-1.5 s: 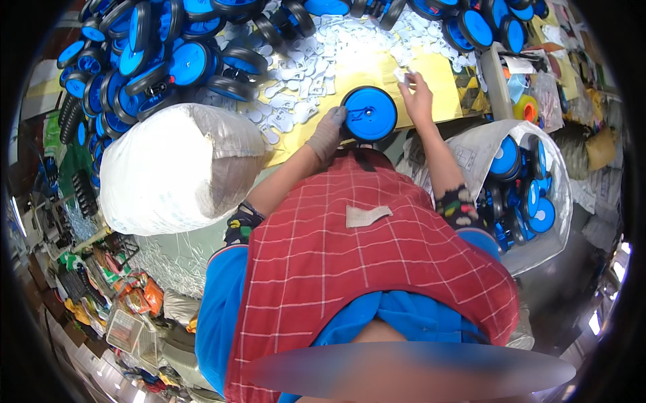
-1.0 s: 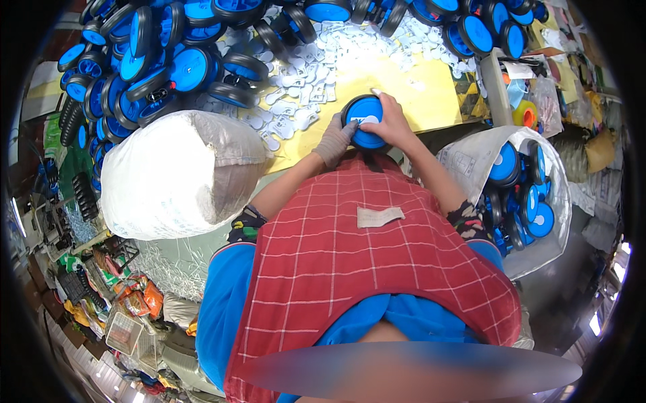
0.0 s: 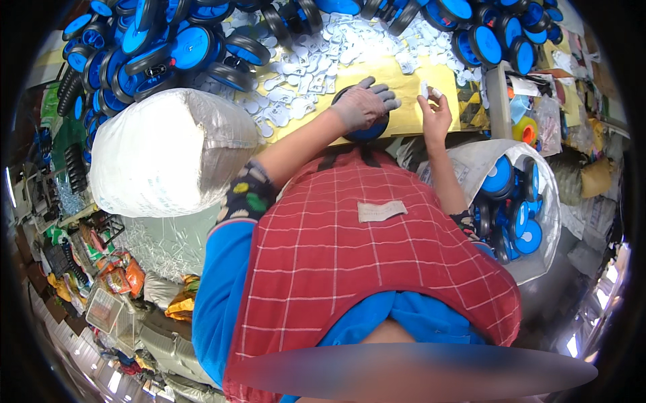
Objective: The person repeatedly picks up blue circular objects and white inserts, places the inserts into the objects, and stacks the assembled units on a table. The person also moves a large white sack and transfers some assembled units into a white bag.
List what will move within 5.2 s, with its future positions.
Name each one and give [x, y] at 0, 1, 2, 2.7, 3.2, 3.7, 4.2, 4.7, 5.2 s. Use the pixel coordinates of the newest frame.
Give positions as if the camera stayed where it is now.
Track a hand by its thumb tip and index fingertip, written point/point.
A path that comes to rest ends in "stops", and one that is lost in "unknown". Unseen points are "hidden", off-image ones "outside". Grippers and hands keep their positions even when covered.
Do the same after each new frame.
blue double wheel with black tires: [361, 113] [380, 112] [474, 101] stops
blue double wheel with black tires: [390, 11] [390, 11] [395, 5] [362, 109] [363, 109] [363, 110] [355, 119] [363, 113] [363, 117]
white keyhole-shaped insert: [428, 92] [373, 105] hidden [482, 104] stops
white keyhole-shaped insert: hidden hidden [436, 58] [400, 95] [376, 102] [351, 107] hidden hidden hidden
white keyhole-shaped insert: hidden hidden hidden hidden hidden hidden [391, 66] [384, 89] [358, 113]
left hand: [386, 111]/[393, 99] [368, 104]/[361, 103] [410, 31]/[394, 11] [340, 101]/[341, 103] [343, 96]/[344, 97] [350, 101]/[349, 102] [356, 141]/[358, 127] [360, 90]/[355, 88] [352, 112]/[346, 108]
right hand: [420, 97]/[427, 89] [370, 113]/[383, 83] [434, 62]/[439, 61] [402, 103]/[402, 90] [378, 116]/[383, 102] [354, 109]/[364, 80] [395, 74]/[388, 72] [381, 101]/[388, 88] [358, 118]/[371, 91]

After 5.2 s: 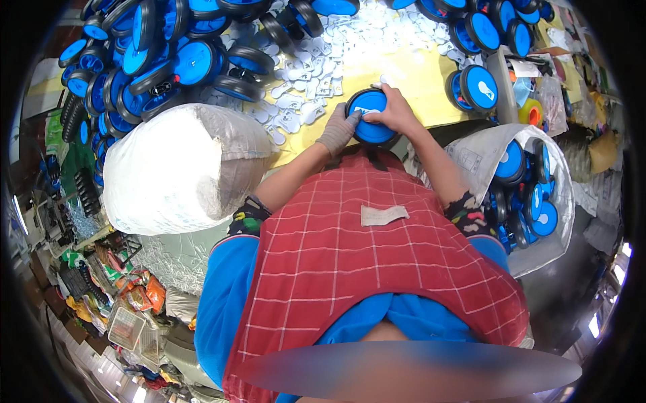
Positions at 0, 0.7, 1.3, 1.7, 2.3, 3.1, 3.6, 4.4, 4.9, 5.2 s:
blue double wheel with black tires: [371, 117] [442, 72] [442, 72] [442, 72] [442, 72] [442, 72] [442, 72] [442, 72] [442, 72] [467, 68]
blue double wheel with black tires: [291, 25] [291, 25] [363, 118] [364, 115] [365, 117] [364, 110] [362, 126] [364, 124] [387, 117] [440, 120]
white keyhole-shaped insert: [365, 114] [439, 69] [439, 69] [439, 69] [439, 69] [439, 69] [439, 69] [439, 69] [439, 69] [447, 66]
white keyhole-shaped insert: hidden hidden [386, 84] [393, 74] [355, 121] hidden hidden hidden hidden hidden
white keyhole-shaped insert: hidden hidden hidden hidden hidden hidden [381, 86] [364, 121] [381, 114] [432, 121]
left hand: [360, 114]/[353, 110] [302, 21]/[284, 23] [342, 99]/[339, 96] [343, 117]/[347, 121] [341, 101]/[353, 104] [361, 134]/[357, 119] [347, 151]/[346, 137] [352, 115]/[353, 113] [332, 89]/[324, 79] [306, 35]/[269, 34]
right hand: [366, 119]/[376, 90] [377, 85]/[374, 74] [389, 96]/[394, 89] [387, 85]/[395, 78] [364, 129]/[361, 116] [387, 73]/[394, 65] [395, 89]/[397, 79] [362, 132]/[367, 116] [418, 90]/[410, 91] [462, 81]/[461, 80]

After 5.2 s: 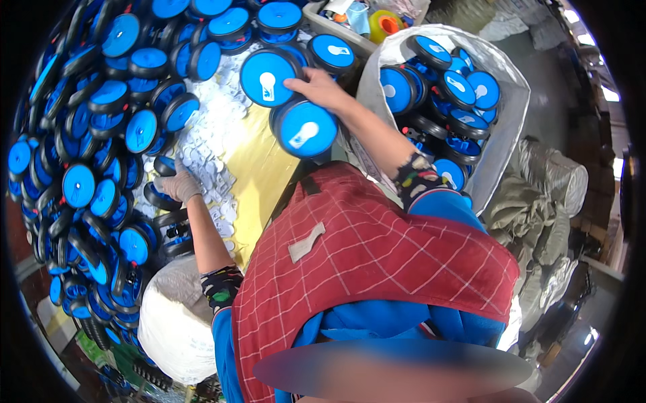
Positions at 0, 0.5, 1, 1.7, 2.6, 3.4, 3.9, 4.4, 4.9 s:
blue double wheel with black tires: [271, 78] [491, 78] [430, 28] stops
blue double wheel with black tires: [306, 129] [486, 119] hidden hidden hidden hidden hidden hidden hidden
blue double wheel with black tires: [165, 181] [165, 175] [247, 182] [251, 182] [248, 187] [254, 180] [260, 180] [255, 179] [252, 188]
white keyhole-shaped insert: hidden hidden hidden [280, 118] [251, 188] [265, 178] hidden hidden hidden
white keyhole-shaped insert: hidden hidden hidden hidden hidden hidden [273, 110] [267, 117] [248, 192]
left hand: [178, 158]/[158, 180] [162, 184]/[153, 184] [242, 184]/[246, 181] [245, 187]/[252, 182] [244, 190]/[252, 180] [266, 185]/[255, 179] [272, 200]/[264, 194] [250, 189]/[243, 185] [251, 186]/[252, 180]
right hand: [289, 82]/[294, 77] [472, 84]/[487, 78] [244, 111]/[241, 108] [281, 124]/[274, 113] [261, 184]/[252, 183] [246, 141]/[246, 136] [281, 112]/[281, 103] [280, 123]/[275, 109] [263, 183]/[248, 171]

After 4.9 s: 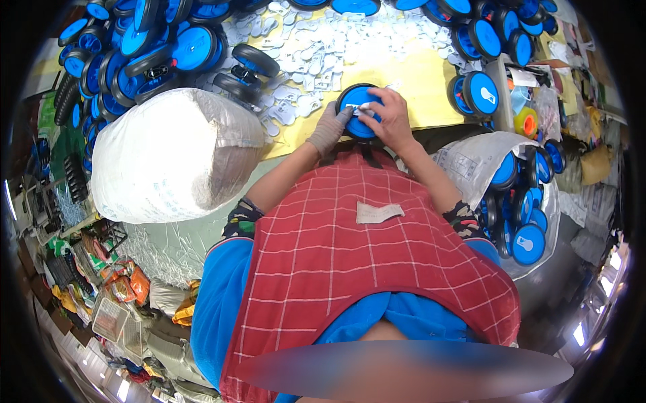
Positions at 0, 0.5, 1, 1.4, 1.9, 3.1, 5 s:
blue double wheel with black tires: [362, 111] [422, 124] [457, 105] stops
blue double wheel with black tires: [246, 74] [246, 74] [249, 62] [350, 122] [354, 117] [352, 107] [413, 73]
white keyhole-shaped insert: [357, 110] [418, 128] [456, 107] stops
white keyhole-shaped insert: hidden [394, 88] [393, 84] [392, 81] [362, 112] hidden hidden
left hand: [349, 107]/[348, 104] [323, 85]/[306, 71] [267, 65]/[247, 57] [332, 113]/[329, 100] [334, 103]/[343, 104] [351, 149]/[354, 131] [222, 61]/[226, 61]
right hand: [363, 116]/[366, 96] [410, 109]/[409, 99] [382, 94]/[381, 87] [390, 89]/[392, 83] [370, 120]/[365, 107] [348, 62]/[350, 51] [403, 70]/[406, 47]

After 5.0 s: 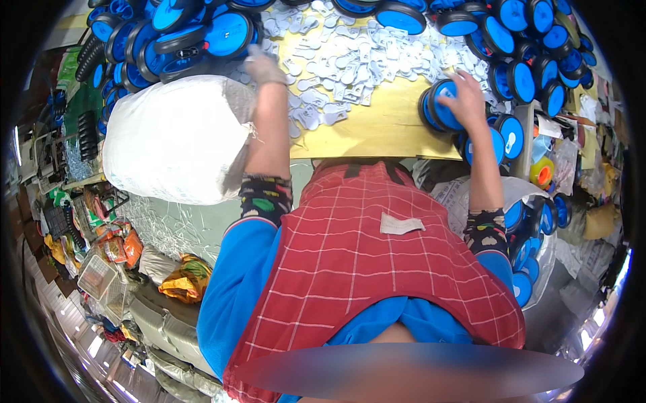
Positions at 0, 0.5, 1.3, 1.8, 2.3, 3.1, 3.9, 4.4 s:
blue double wheel with black tires: [445, 106] [458, 103] stops
blue double wheel with black tires: [231, 35] [311, 59] [353, 125] [351, 128] [356, 126] [365, 130] [424, 123] [424, 123]
blue double wheel with black tires: [401, 17] [401, 17] [401, 17] [401, 17] [401, 17] [401, 17] [401, 17] [346, 21]
white keyhole-shaped insert: hidden [391, 73] [413, 124] [352, 123] hidden hidden hidden hidden
white keyhole-shaped insert: hidden hidden [394, 107] [394, 107] [393, 107] [354, 134] [424, 124] [424, 124]
left hand: [256, 49]/[261, 49] [306, 76]/[297, 67] [338, 100]/[335, 98] [340, 121]/[341, 116] [350, 157]/[351, 137] [348, 116]/[351, 113] [350, 30]/[347, 35] [333, 26]/[333, 21]
right hand: [435, 98]/[444, 76] [382, 82]/[388, 70] [411, 130]/[415, 118] [352, 132]/[357, 109] [391, 112]/[389, 101] [365, 141]/[366, 130] [400, 95]/[400, 85] [378, 84]/[377, 82]

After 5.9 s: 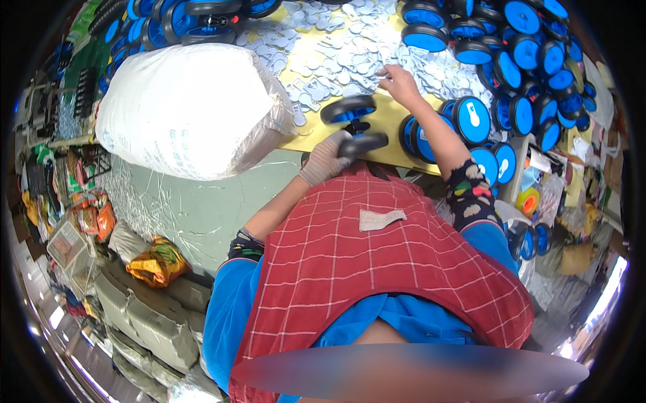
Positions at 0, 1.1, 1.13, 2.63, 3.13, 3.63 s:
blue double wheel with black tires: [481, 166] [481, 166] [481, 166] [475, 278] [440, 301] hidden
blue double wheel with black tires: [467, 120] [467, 120] [467, 120] [469, 122] [516, 172] [527, 343]
blue double wheel with black tires: [424, 138] [424, 138] [424, 138] [519, 262] [483, 275] hidden
blue double wheel with black tires: [354, 126] [363, 123] [363, 123] [407, 120] [444, 153] [483, 303]
white keyhole-shaped insert: [472, 114] [472, 114] [472, 114] [469, 114] [515, 163] [524, 333]
white keyhole-shaped insert: [429, 136] [429, 136] [429, 136] [517, 268] hidden hidden
white keyhole-shaped insert: [383, 73] [361, 127] [355, 130] [404, 118] [441, 159] [477, 323]
open white woven bag: [510, 247] [510, 247] [510, 247] [510, 247] [510, 247] [462, 302]
left hand: [352, 155]/[349, 138] [338, 120]/[347, 121] [338, 118]/[348, 119] [445, 98]/[434, 113] [491, 144]/[484, 139] [511, 324]/[522, 305]
right hand: [380, 89]/[378, 77] [370, 138]/[371, 126] [365, 139]/[365, 129] [487, 254]/[491, 255] [464, 264]/[473, 274] [409, 327]/[405, 324]

